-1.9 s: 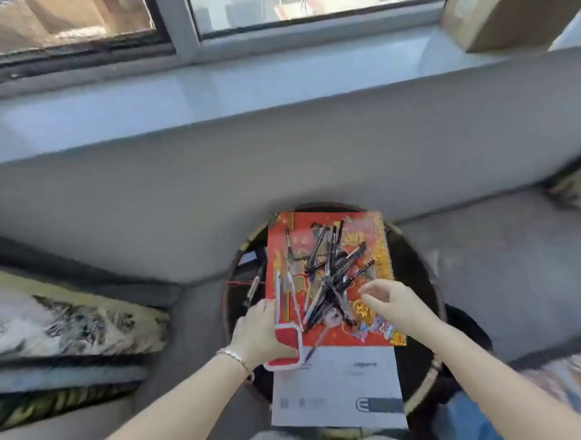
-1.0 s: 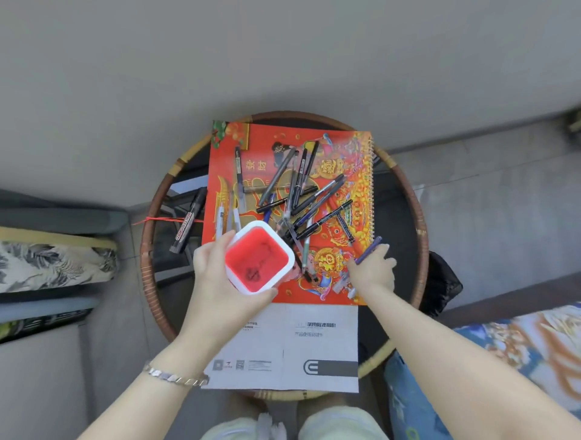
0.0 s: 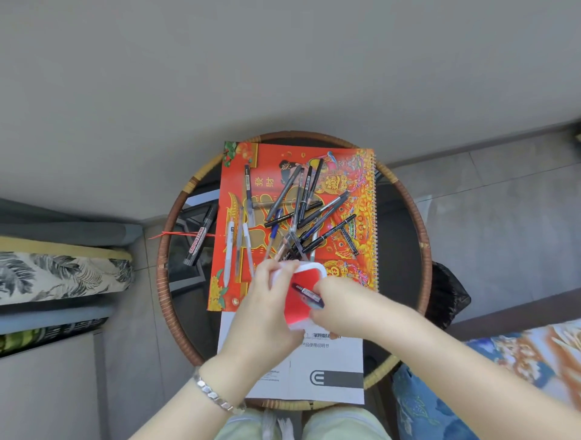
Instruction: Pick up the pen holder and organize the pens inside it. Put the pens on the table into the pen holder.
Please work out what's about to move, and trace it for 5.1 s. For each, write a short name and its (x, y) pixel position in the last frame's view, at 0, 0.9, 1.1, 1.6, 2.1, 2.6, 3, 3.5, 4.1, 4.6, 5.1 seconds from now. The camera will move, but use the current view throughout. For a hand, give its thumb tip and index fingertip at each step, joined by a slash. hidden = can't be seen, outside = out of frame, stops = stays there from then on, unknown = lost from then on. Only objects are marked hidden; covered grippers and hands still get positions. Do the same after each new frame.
red and white pen holder: (300, 292) (267, 270) (263, 272) (285, 270) (269, 274) (269, 273) (247, 272) (248, 275) (304, 280) (368, 280) (379, 262)
light blue and purple pens: (310, 296) (265, 273) (265, 273) (265, 273) (265, 273) (265, 273) (265, 273) hidden hidden hidden hidden
red marker pen: hidden hidden (344, 247) (409, 247) stops
black marker pen: (350, 241) (346, 260) (355, 284) (322, 264) (375, 282) (265, 260) (400, 255) stops
white and clear gel pens: hidden (298, 231) (298, 231) (298, 231) (298, 231) (298, 231) (310, 240) (350, 220) (315, 288) (397, 272) (397, 272)
left hand: (301, 322)/(298, 254) (278, 296)/(252, 237) (279, 297)/(252, 240) (295, 299)/(272, 238) (281, 300)/(251, 243) (283, 297)/(256, 243) (260, 296)/(233, 244) (255, 301)/(232, 247) (307, 316)/(296, 245) (366, 315)/(349, 242) (291, 270)/(273, 241)
right hand: (315, 304)/(317, 315) (333, 238)/(339, 249) (340, 244)/(341, 252) (296, 264)/(293, 262) (327, 261)/(327, 273) (261, 258)/(263, 260) (300, 252)/(320, 247) (331, 228)/(329, 233) (319, 268)/(311, 250) (362, 321)/(370, 244) (362, 291)/(384, 243)

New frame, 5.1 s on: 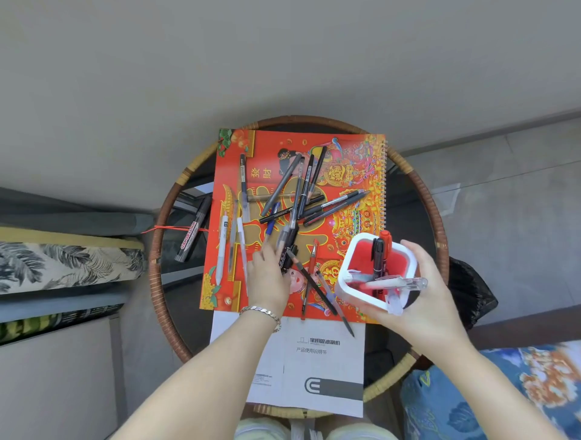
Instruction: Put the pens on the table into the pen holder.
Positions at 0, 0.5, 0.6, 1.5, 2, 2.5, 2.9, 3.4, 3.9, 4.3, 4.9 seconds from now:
red and white pen holder: (378, 272) (360, 285) (355, 285) (325, 289) (402, 288) (405, 281) (392, 291) (346, 291) (337, 300) (337, 317) (404, 299)
black and gray pens: (286, 245) (269, 241) (241, 229) (386, 289) (386, 289) (386, 289) (386, 289) hidden hidden hidden hidden
orange-capped pen and black pen: (311, 279) (311, 279) (311, 279) (311, 279) (311, 279) (325, 257) (301, 222) (272, 261) (289, 262) (307, 258) (354, 275)
left hand: (287, 272)/(269, 239) (270, 258)/(273, 257) (265, 250)/(264, 233) (287, 263)/(295, 221) (313, 267)/(304, 242) (330, 276)/(311, 260) (321, 236)/(317, 252) (297, 260)/(314, 255) (274, 245)/(273, 250) (323, 272)/(323, 282) (338, 281)/(349, 242)
right hand: (357, 304)/(383, 251) (334, 320)/(364, 256) (328, 321)/(357, 254) (307, 326)/(336, 255) (380, 318)/(413, 264) (383, 306)/(417, 257) (365, 318)/(402, 264) (328, 318)/(355, 257) (305, 330)/(343, 271) (317, 341)/(337, 277) (371, 324)/(408, 273)

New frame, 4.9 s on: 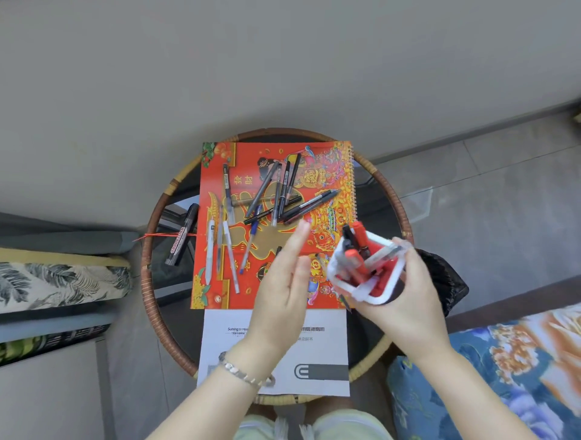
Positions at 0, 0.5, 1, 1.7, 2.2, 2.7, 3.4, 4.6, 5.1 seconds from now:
red and white pen holder: (367, 267) (398, 273) (364, 271) (324, 267) (323, 264) (315, 259) (288, 279) (297, 271) (292, 259)
clear gel pen: hidden (335, 291) (304, 244) (308, 275) (308, 275) hidden hidden hidden hidden
blue-capped pen and black pen: (273, 274) (273, 274) (273, 274) (273, 274) (275, 241) (253, 231) (216, 233) (250, 248) (277, 250)
clear pen and white-capped pen: (225, 249) (225, 249) (225, 249) (225, 249) (225, 249) (225, 249) (225, 249) (225, 249) (227, 238)
left hand: (310, 253)/(317, 221) (331, 258)/(318, 265) (298, 226)/(288, 199) (259, 271)/(256, 243) (273, 242)/(267, 247) (253, 238)/(251, 239) (242, 236)/(227, 218) (258, 274)/(267, 232) (234, 243)/(226, 225)
right hand: (342, 291)/(368, 245) (381, 296)/(405, 263) (353, 290)/(371, 260) (312, 289)/(330, 249) (314, 282)/(328, 248) (309, 277)/(322, 240) (282, 297)/(292, 257) (281, 294)/(297, 237) (289, 277)/(302, 230)

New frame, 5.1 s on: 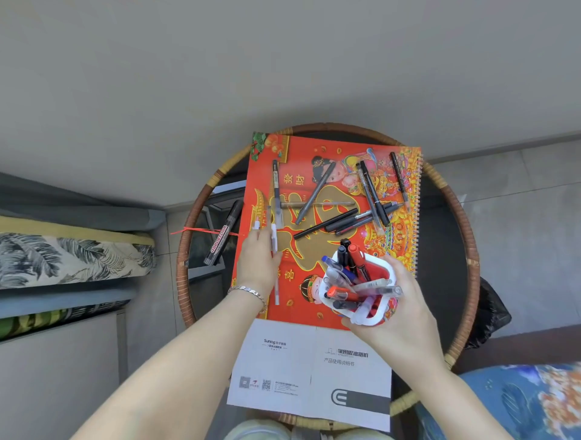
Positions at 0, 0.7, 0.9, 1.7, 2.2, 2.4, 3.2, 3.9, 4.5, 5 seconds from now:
red and white pen holder: (358, 289) (358, 297) (352, 300) (353, 320) (361, 321) (342, 309) (346, 299) (379, 317) (385, 327) (381, 320)
clear pen and white-capped pen: (273, 243) (252, 231) (283, 267) (325, 318) (335, 300) (335, 300) (335, 300) hidden hidden hidden
thick black marker and white pen: (223, 233) (223, 233) (223, 233) (223, 233) (223, 233) (223, 233) (237, 218) (315, 288) (302, 305) (325, 302)
left hand: (281, 250)/(272, 229) (266, 228)/(273, 221) (304, 260)/(309, 250) (318, 280)/(305, 240) (356, 317)/(348, 251) (285, 246)/(259, 207) (247, 224)/(244, 217) (341, 281)/(333, 271) (326, 295)/(316, 277) (353, 293)/(326, 282)
right hand: (352, 308)/(373, 256) (351, 316)/(374, 264) (342, 321)/(366, 266) (340, 352)/(363, 276) (347, 345)/(366, 284) (337, 340)/(356, 274) (338, 326)/(359, 262) (362, 341)/(388, 282) (355, 352)/(392, 296) (356, 352)/(389, 292)

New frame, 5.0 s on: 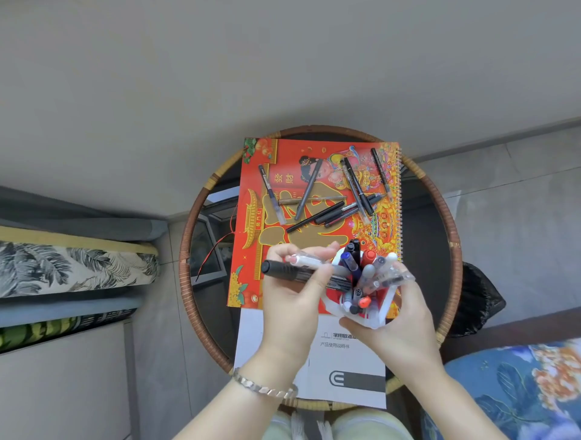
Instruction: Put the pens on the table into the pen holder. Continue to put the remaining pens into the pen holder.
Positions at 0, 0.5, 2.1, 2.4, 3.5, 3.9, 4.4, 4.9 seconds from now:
red and white pen holder: (363, 293) (357, 282) (296, 231) (299, 240) (328, 229) (307, 220) (288, 233) (289, 256)
thick black marker and white pen: (307, 271) (328, 261) (282, 263) stops
pair of black gel pens: (355, 189) (355, 189) (366, 173) (387, 235) (338, 222) hidden hidden hidden
slim black pen: (379, 171) (379, 171) (379, 171) (379, 171) (379, 171) (375, 168) (352, 224) (371, 198)
dark blue gel pen: (354, 211) (354, 211) (354, 211) (354, 211) (354, 211) (354, 211) (350, 231) (367, 216)
left hand: (332, 265)/(306, 254) (333, 261)/(335, 222) (316, 253)/(282, 199) (328, 252)/(296, 221) (341, 250)/(322, 199) (337, 232)/(304, 199) (318, 243)/(287, 218) (317, 273)/(286, 234)
right hand: (342, 323)/(369, 268) (333, 305)/(358, 254) (364, 186)/(364, 161) (385, 242)/(365, 218) (360, 172)/(353, 181) (380, 178)/(384, 169) (363, 227)/(361, 214) (338, 235)/(341, 227)

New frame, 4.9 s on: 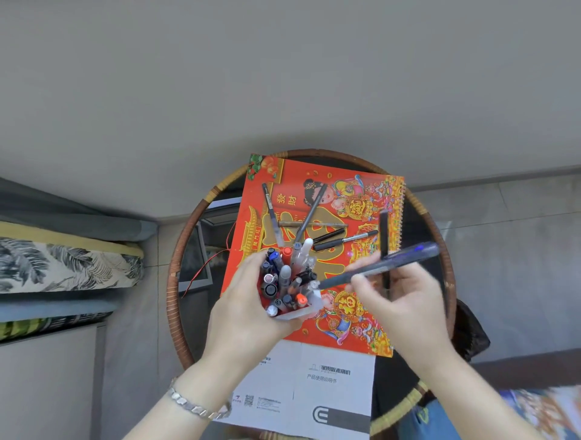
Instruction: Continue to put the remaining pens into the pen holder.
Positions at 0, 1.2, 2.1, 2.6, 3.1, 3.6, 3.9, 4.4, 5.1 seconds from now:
red and white pen holder: (290, 290) (301, 325) (304, 314) (299, 301) (268, 265) (258, 265) (239, 273) (273, 314) (287, 330)
slim black pen: (384, 245) (348, 306) (318, 307) (309, 290) hidden hidden hidden hidden hidden
dark blue gel pen: (379, 265) (325, 321) hidden hidden hidden hidden hidden hidden hidden
black and silver gel pen: (346, 239) (346, 239) (346, 239) (346, 239) (340, 240) (335, 287) (330, 293) (362, 307) (386, 350)
slim black pen: (327, 236) (327, 236) (327, 236) (327, 236) (327, 236) (316, 240) (316, 252) (331, 292) (294, 295)
left hand: (318, 312)/(289, 266) (314, 357)/(298, 280) (320, 347)/(305, 269) (291, 332)/(289, 259) (296, 280)/(263, 236) (283, 291)/(248, 235) (270, 291)/(233, 243) (300, 337)/(268, 263) (318, 339)/(282, 272)
right hand: (344, 277)/(351, 272) (325, 303)/(329, 331) (333, 313)/(315, 301) (311, 300)/(304, 291) (336, 247)/(331, 242) (327, 230)/(330, 245) (327, 240)/(328, 252) (326, 295)/(348, 252) (420, 300)/(393, 261)

